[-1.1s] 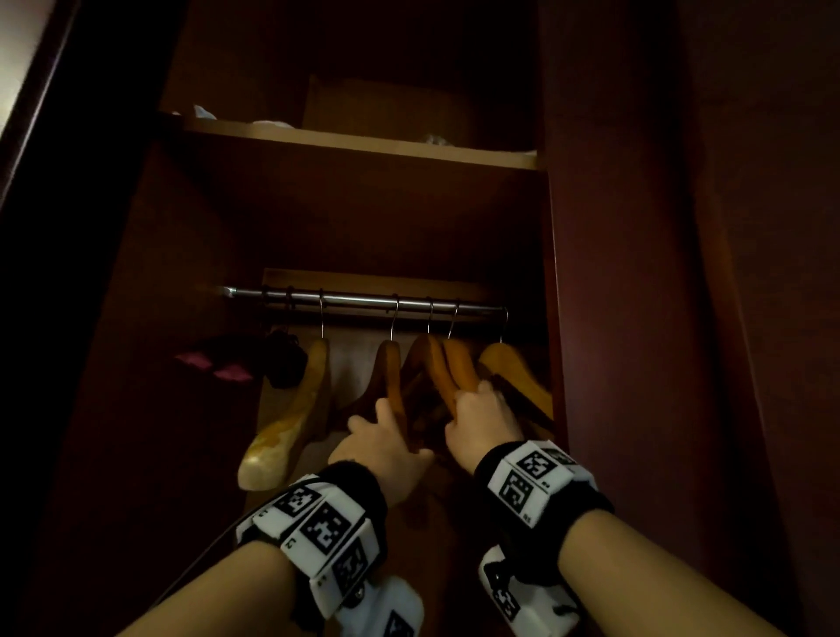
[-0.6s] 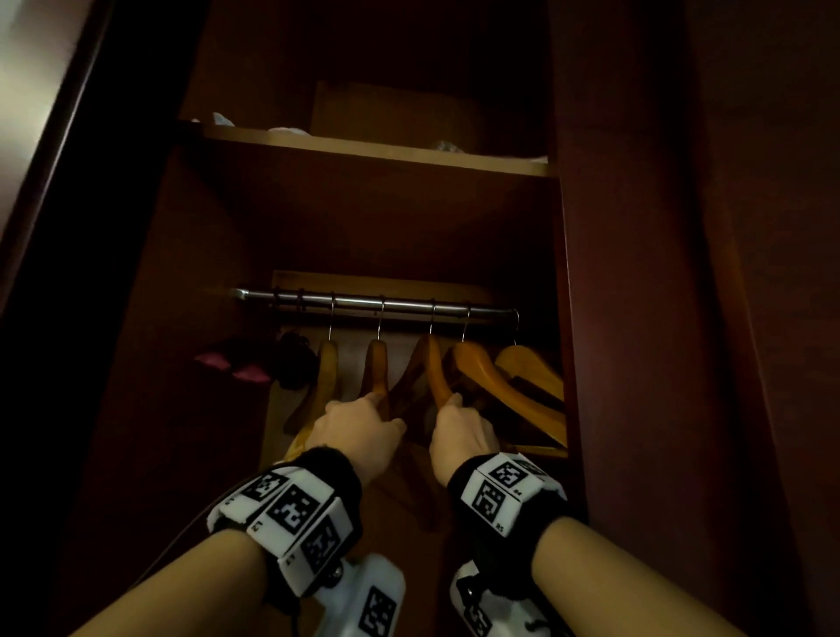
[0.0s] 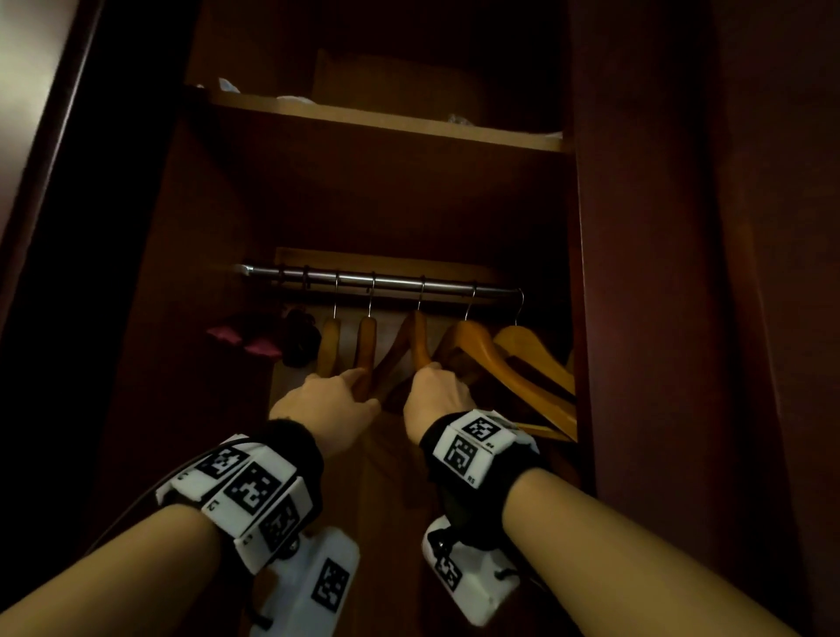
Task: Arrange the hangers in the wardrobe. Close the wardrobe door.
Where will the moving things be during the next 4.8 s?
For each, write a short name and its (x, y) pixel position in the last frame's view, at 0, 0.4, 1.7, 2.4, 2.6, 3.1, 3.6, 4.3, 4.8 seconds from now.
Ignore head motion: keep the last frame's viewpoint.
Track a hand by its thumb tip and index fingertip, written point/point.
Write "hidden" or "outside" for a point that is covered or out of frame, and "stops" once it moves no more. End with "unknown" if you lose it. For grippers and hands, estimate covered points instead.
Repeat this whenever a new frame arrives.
dark brown wooden hanger: (365, 352) (363, 353) (370, 353) (368, 365) (367, 381) (341, 407) (341, 407) hidden hidden
reddish-brown wooden hanger: (417, 344) (411, 374) (411, 374) (411, 374) (411, 374) (411, 374) (411, 374) hidden hidden
wide orange wooden hanger: (491, 360) (479, 346) (471, 352) (478, 367) (486, 389) (488, 399) (488, 399) hidden hidden
yellow wooden hanger: (533, 355) (533, 355) (523, 348) (536, 359) (545, 384) (543, 398) (543, 398) hidden hidden
dark red sliding wardrobe door: (659, 381) (659, 381) (659, 381) (659, 381) (659, 381) (659, 381) outside outside outside
left hand: (378, 395)/(361, 359) (367, 396)/(352, 360) (378, 403)/(366, 363) (333, 442)/(327, 391) (356, 507)/(344, 430) outside/(614, 618) outside outside outside
right hand: (425, 389)/(441, 368) (501, 381)/(532, 360) (482, 401)/(509, 374) (492, 434)/(505, 400) (508, 504)/(504, 448) outside outside outside outside

